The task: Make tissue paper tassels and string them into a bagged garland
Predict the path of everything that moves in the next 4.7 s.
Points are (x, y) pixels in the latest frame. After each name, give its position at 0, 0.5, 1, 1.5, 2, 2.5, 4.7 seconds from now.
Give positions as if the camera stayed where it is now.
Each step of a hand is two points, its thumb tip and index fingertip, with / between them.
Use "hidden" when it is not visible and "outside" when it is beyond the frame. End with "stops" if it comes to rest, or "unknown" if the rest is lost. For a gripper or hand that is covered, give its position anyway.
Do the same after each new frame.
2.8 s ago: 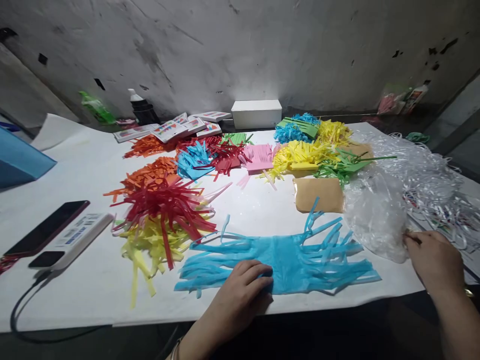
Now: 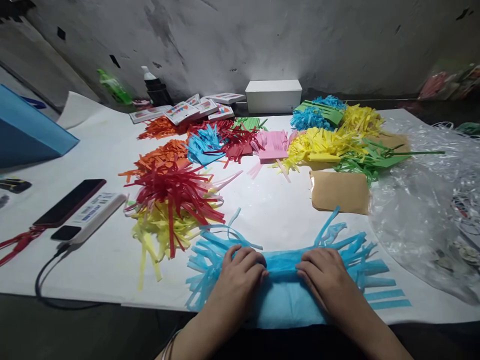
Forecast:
blue fringed tissue sheet: (283, 263) (280, 261) (281, 272) (285, 268) (280, 267) (283, 271) outside
left hand: (265, 268)/(268, 276) (264, 260)/(268, 258) (269, 275)/(273, 285) (269, 274)/(274, 278) (269, 272)/(275, 279) (265, 269)/(268, 278) outside
right hand: (301, 267)/(296, 272) (293, 263)/(291, 271) (300, 282)/(289, 282) (301, 268)/(295, 269) (289, 276)/(285, 283) (300, 268)/(297, 276) outside

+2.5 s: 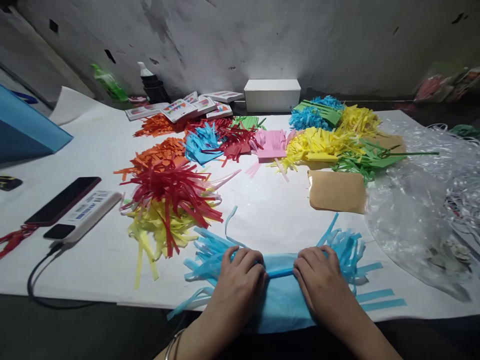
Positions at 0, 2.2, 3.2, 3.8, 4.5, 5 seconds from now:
blue fringed tissue sheet: (280, 269) outside outside hidden hidden outside
left hand: (263, 267)/(265, 276) outside outside unknown
right hand: (297, 266)/(294, 273) outside outside unknown

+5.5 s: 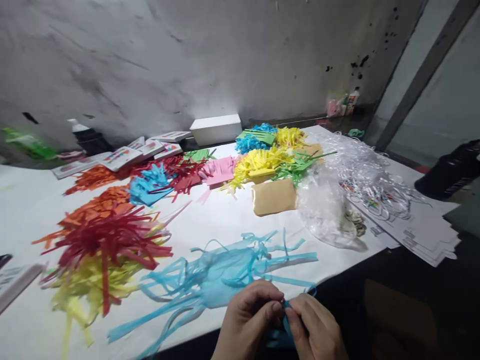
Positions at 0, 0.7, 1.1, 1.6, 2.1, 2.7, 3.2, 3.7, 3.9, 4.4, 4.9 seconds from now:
blue fringed tissue sheet: (284, 320) (251, 346) (250, 344) (250, 348) (247, 348) (249, 346) (246, 359) (214, 290) (110, 245) (62, 260) (62, 260)
blue fringed tissue sheet: (223, 275) (223, 275) (223, 275) (223, 275) (223, 275) (223, 275) (223, 275) (223, 275) (224, 279) (226, 290) (244, 287)
left hand: (282, 302)/(284, 301) (229, 329)/(231, 329) (229, 325)/(232, 325) (226, 330)/(228, 329) (223, 330)/(227, 331) (218, 332)/(224, 338) (212, 343)/(219, 345) (116, 296)/(137, 294) (7, 273)/outside (204, 287)/(196, 271) (220, 323)/(226, 307)
right hand: (292, 312)/(286, 314) (239, 329)/(239, 345) (236, 327)/(237, 346) (242, 329)/(237, 344) (237, 328)/(231, 348) (237, 328)/(229, 345) (232, 338)/(222, 338) unknown

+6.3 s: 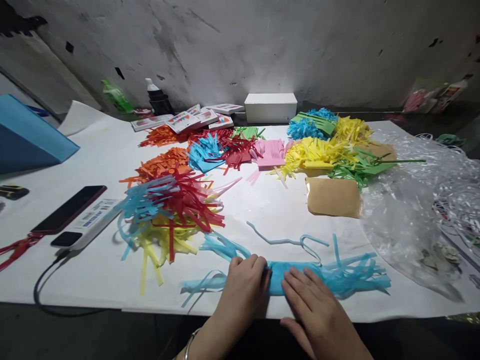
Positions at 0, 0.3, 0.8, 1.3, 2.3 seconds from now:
blue fringed tissue sheet: (281, 278) (288, 299) (288, 301) (288, 310) (288, 314)
left hand: (262, 265)/(264, 273) (281, 323)/(287, 313) (264, 288)/(266, 296) (270, 310)/(273, 321) (265, 308)/(271, 319)
right hand: (293, 305)/(283, 284) (304, 330)/(288, 322) (313, 298)/(305, 291) (312, 319)/(300, 321) (312, 312)/(307, 321)

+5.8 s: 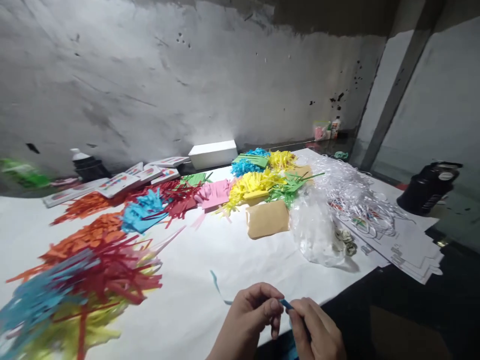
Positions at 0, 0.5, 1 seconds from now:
blue fringed tissue sheet: (287, 306) (240, 356) outside
left hand: (282, 300)/(281, 303) (236, 341)/(239, 352) outside

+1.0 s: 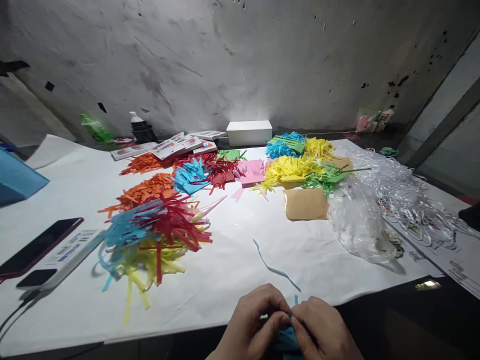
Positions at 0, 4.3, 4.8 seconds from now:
blue fringed tissue sheet: (288, 330) (191, 258) (191, 258)
orange fringed tissue stack: (149, 191) (97, 160) (90, 189)
right hand: (296, 320)/(293, 332) (141, 145)/(144, 142) (168, 169)/(165, 175)

